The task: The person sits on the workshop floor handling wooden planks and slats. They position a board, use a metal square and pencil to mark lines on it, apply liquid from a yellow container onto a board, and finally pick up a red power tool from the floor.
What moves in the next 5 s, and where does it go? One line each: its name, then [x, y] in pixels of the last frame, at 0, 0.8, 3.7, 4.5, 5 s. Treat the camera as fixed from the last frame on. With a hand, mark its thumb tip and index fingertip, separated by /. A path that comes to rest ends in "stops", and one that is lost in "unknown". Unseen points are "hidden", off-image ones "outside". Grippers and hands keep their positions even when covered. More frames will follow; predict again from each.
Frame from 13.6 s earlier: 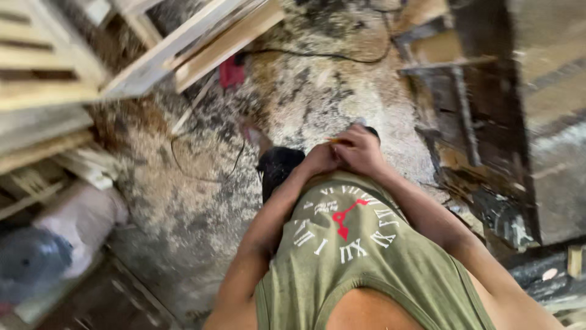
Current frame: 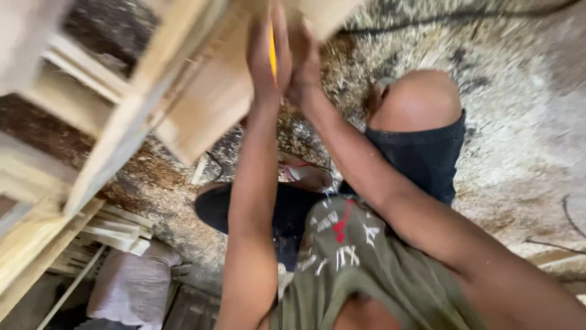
yellow pencil: [273, 53] outside hidden hidden hidden
left hand: [279, 32]/outside outside outside unknown

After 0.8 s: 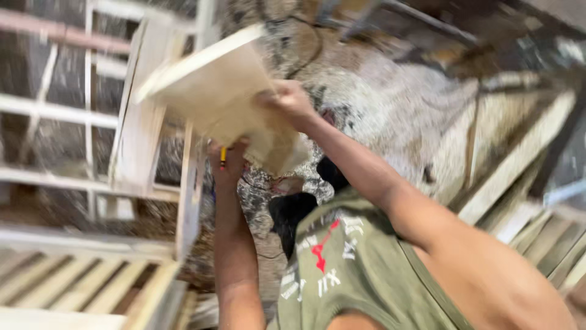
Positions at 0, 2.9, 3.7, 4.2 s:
wide pale wooden board: [229, 101] outside stops
yellow pencil: [223, 156] hidden outside outside
left hand: [246, 138]/[237, 129] outside/[414, 13] outside outside

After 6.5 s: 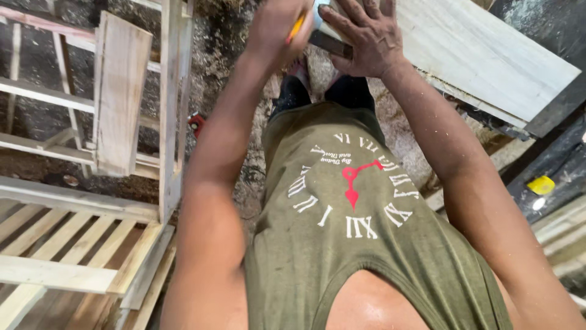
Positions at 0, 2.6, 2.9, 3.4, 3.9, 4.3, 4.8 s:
yellow pencil: [296, 28] hidden [254, 77] [281, 80] [302, 82] [282, 69] [258, 63]
metal try square: hidden hidden [246, 31] [288, 25] [324, 19] [314, 21] [309, 36]

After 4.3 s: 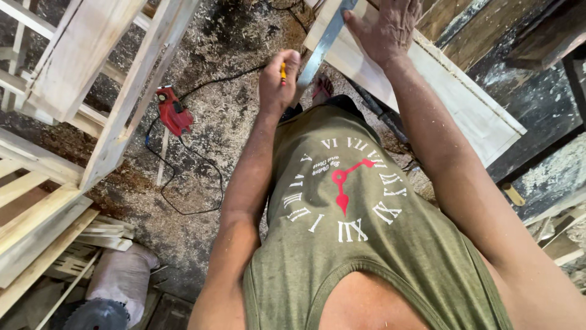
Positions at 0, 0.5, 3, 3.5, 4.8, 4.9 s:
yellow pencil: [283, 72] [264, 57] [260, 96] [263, 75] [447, 56] [467, 72]
metal try square: [327, 41] [323, 48] [315, 48] [328, 37] [465, 66] [477, 78]
left hand: [294, 57]/[295, 55] [264, 44]/[267, 29] [277, 82]/[278, 77] [287, 83]/[285, 70] [479, 104]/[501, 102] [496, 109]/[520, 107]
right hand: [352, 24]/outside [353, 33]/outside [346, 17]/[365, 8] [354, 44]/[377, 26] [358, 191]/[357, 191] [363, 196]/[363, 196]

